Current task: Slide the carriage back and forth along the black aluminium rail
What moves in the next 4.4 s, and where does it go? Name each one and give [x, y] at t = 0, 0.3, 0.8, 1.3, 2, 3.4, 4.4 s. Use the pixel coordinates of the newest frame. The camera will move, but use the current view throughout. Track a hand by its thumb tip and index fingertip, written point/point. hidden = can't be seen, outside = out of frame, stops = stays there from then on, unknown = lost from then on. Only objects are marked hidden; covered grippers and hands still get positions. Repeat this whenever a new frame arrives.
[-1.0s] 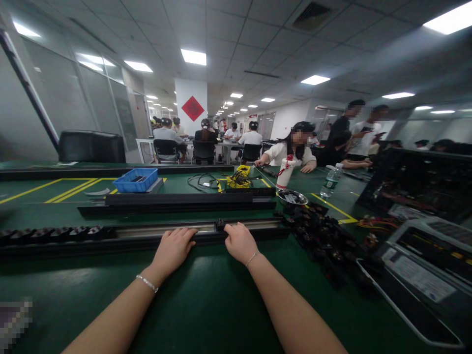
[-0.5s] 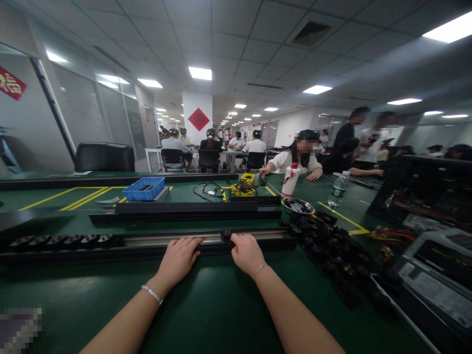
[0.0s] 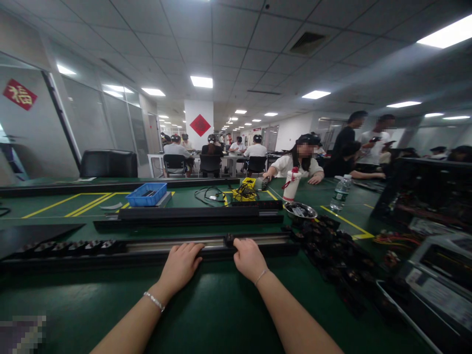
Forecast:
black wheeled carriage: [229, 240] [230, 240] [231, 239] [236, 238] [241, 238] [249, 237] [251, 235]
right hand: [239, 252]/[234, 251] [240, 252]/[234, 250] [242, 250]/[236, 249] [245, 248]/[239, 247] [250, 245]/[245, 247] [246, 240]/[253, 245] [250, 240]/[252, 228]

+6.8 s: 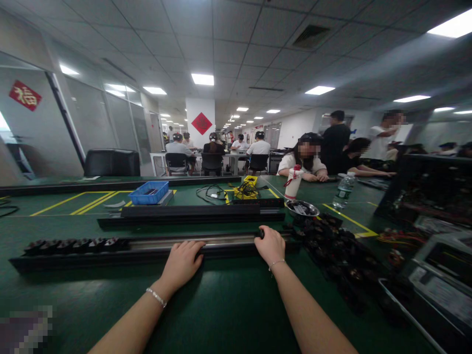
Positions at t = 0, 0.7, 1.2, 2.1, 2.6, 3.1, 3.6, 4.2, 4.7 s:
black wheeled carriage: [262, 233] [264, 232] [266, 234] [270, 233] [272, 233] [274, 234] [277, 233] [279, 233] [284, 233]
right hand: [261, 238]/[259, 229] [261, 238]/[263, 227] [263, 238]/[267, 229] [269, 238]/[269, 229] [269, 238]/[270, 229] [271, 238]/[275, 230] [272, 238]/[278, 229] [275, 237]/[283, 228] [279, 237]/[285, 227]

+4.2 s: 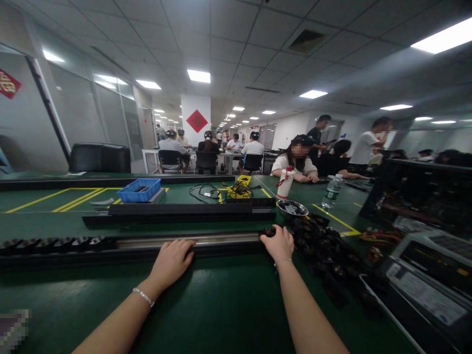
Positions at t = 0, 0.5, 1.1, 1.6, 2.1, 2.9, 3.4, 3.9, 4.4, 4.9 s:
black wheeled carriage: [270, 232] [274, 231] [276, 231] [278, 231] [282, 231] stops
right hand: [265, 236]/[274, 227] [269, 236]/[276, 226] [272, 235]/[278, 226] [274, 236]/[279, 226] [278, 235]/[281, 226] [279, 235]/[281, 227] [280, 236]/[283, 225] [280, 236]/[283, 228] [280, 235]/[282, 229] [276, 234]/[280, 231]

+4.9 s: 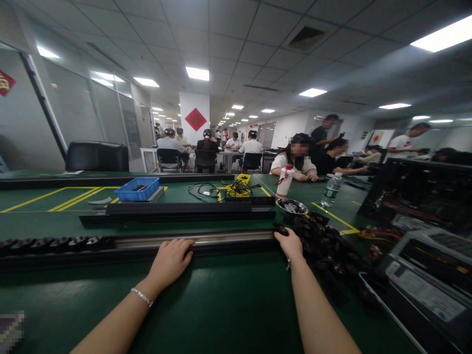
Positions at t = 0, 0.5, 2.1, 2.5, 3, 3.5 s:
left hand: [191, 251]/[194, 244] [191, 251]/[194, 244] [190, 251]/[194, 244] [190, 251]/[195, 245] [123, 236]/[110, 230] [121, 239]/[115, 235]

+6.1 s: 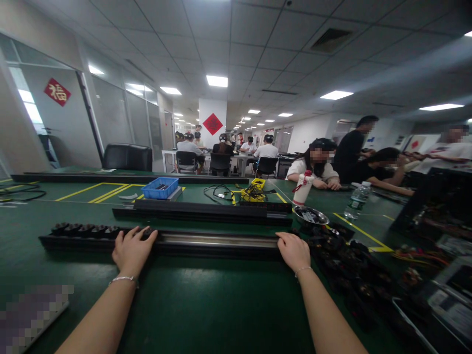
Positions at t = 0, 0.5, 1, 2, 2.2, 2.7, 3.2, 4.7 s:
black wheeled carriage: hidden hidden [150, 235] [152, 235] [153, 235] [156, 236] [158, 235] [167, 236]

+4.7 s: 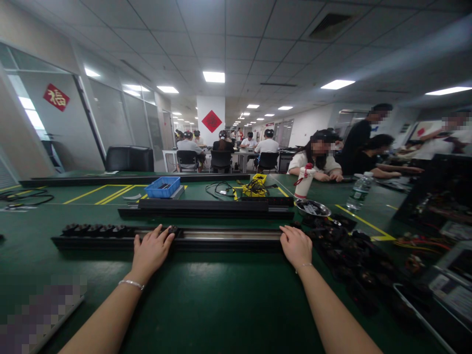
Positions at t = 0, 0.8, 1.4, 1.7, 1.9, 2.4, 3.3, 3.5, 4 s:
black wheeled carriage: [172, 232] [175, 232] [177, 232] [179, 232] [179, 232] [181, 232] [183, 232] [182, 232] [186, 233]
left hand: [171, 237]/[170, 227] [175, 239]/[173, 230] [176, 240]/[174, 230] [177, 240]/[176, 230] [177, 240]/[177, 230] [181, 240]/[177, 229] [182, 241]/[180, 229] [184, 241]/[180, 229] [187, 241]/[184, 231]

